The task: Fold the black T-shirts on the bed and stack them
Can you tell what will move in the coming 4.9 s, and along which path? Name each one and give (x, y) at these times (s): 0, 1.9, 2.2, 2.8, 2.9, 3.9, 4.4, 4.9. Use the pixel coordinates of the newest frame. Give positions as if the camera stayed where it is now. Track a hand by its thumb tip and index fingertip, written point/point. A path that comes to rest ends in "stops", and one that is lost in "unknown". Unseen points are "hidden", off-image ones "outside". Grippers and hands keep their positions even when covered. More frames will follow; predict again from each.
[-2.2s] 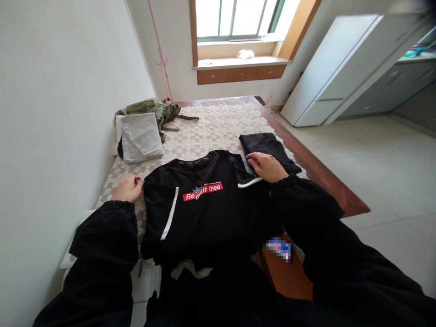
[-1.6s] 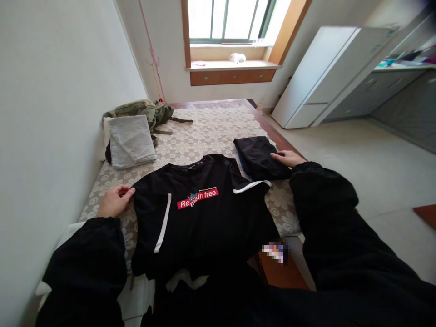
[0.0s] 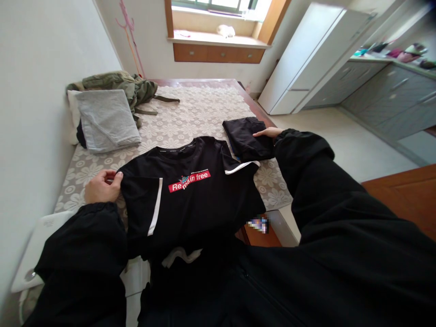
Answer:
black T-shirt with red logo and white trim: (193, 195) (193, 192) (193, 191) (193, 186) (193, 187) stops
stack of folded dark clothes: (248, 138) (270, 139) stops
left hand: (120, 174)/(116, 176) (120, 172)/(119, 173) (128, 167)/(125, 170) (124, 143)/(122, 143) (126, 144)/(125, 144) (154, 201)/(151, 183) (147, 200)/(149, 188) (134, 209)/(132, 197)
right hand: (248, 134)/(253, 135) (229, 147)/(229, 145) (223, 145)/(225, 145) (236, 140)/(235, 140) (234, 141)/(234, 140) (257, 150)/(259, 154) (254, 162)/(251, 150) (243, 185)/(239, 174)

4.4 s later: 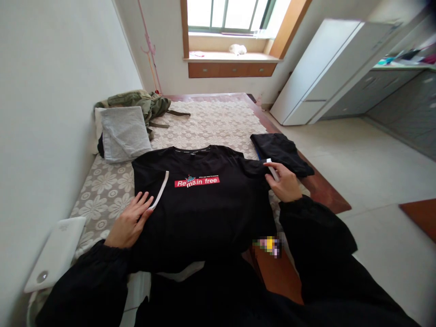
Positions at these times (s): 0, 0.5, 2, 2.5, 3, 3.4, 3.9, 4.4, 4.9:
black T-shirt with red logo and white trim: (200, 202) (197, 202) (202, 202) (202, 202) (201, 210) (201, 215) (200, 209) (198, 214) (198, 209)
left hand: (152, 211)/(155, 198) (138, 219)/(138, 207) (113, 275)/(117, 271) (120, 285)/(117, 284) (153, 287)/(156, 284) (148, 276)/(146, 266) (135, 284)/(133, 287) (116, 276)/(101, 288) (115, 262)/(104, 261)
right hand: (262, 178)/(259, 165) (250, 202)/(246, 189) unknown

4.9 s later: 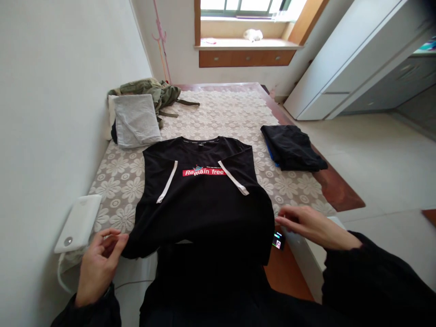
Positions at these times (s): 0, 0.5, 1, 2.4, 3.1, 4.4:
left hand: (129, 234)/(118, 234) (142, 224)/(136, 225) (143, 206)/(136, 199) (137, 187)/(141, 184) (147, 157)/(147, 158) (153, 153)/(153, 154)
right hand: (272, 218)/(281, 226) (265, 190)/(258, 178) (263, 196)/(265, 181) (260, 168)/(258, 167) (248, 150)/(249, 148) (251, 147)/(250, 147)

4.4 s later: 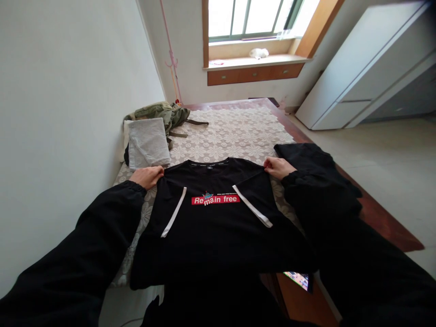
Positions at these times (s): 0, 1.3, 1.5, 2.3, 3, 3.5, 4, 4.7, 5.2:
left hand: (162, 176)/(163, 176) (160, 205)/(156, 204) (152, 239)/(152, 232) (151, 241)/(154, 240) (274, 224)/(276, 218) (270, 231)/(275, 227) (227, 201)/(229, 197) (159, 172)/(158, 174) (159, 172)/(158, 172)
right hand: (265, 170)/(263, 169) (174, 230)/(177, 218) (170, 241)/(170, 232) (277, 229)/(282, 228) (291, 232)/(292, 235) (296, 233)/(288, 232) (271, 184)/(267, 178) (261, 168)/(263, 169) (262, 167)/(262, 165)

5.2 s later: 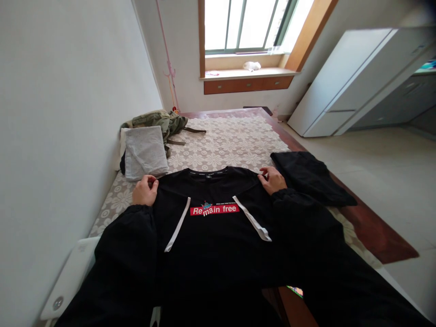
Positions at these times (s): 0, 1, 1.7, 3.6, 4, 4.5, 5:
black T-shirt with red logo and white trim: (217, 229) (215, 228) (216, 229) (221, 260) (214, 221) stops
left hand: (156, 181)/(155, 181) (165, 185)/(169, 177) (182, 195)/(180, 179) (111, 256)/(114, 220) (149, 183)/(147, 184) (151, 179)/(150, 177) (151, 180)/(147, 178)
right hand: (260, 175)/(259, 173) (252, 180)/(244, 170) (241, 191)/(233, 176) (344, 220)/(317, 195) (266, 171)/(268, 175) (265, 171)/(264, 170) (268, 173)/(270, 170)

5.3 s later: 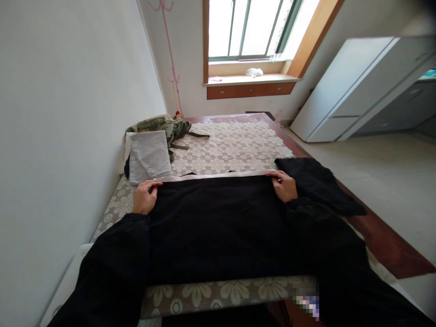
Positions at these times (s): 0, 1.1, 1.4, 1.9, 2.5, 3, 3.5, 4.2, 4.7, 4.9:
left hand: (156, 185)/(161, 185) (157, 186)/(162, 180) (157, 184)/(161, 177) (159, 191)/(159, 181) (195, 234)/(193, 210) (216, 242)/(219, 219) (201, 248)/(203, 224) (212, 262)/(212, 234) (203, 271)/(203, 237) (220, 250)/(219, 222)
right hand: (274, 178)/(267, 176) (268, 182)/(264, 173) (269, 182)/(264, 170) (268, 184)/(265, 173) (244, 230)/(241, 210) (221, 238)/(214, 215) (235, 237)/(232, 213) (226, 261)/(222, 233) (248, 258)/(245, 227) (223, 239)/(217, 216)

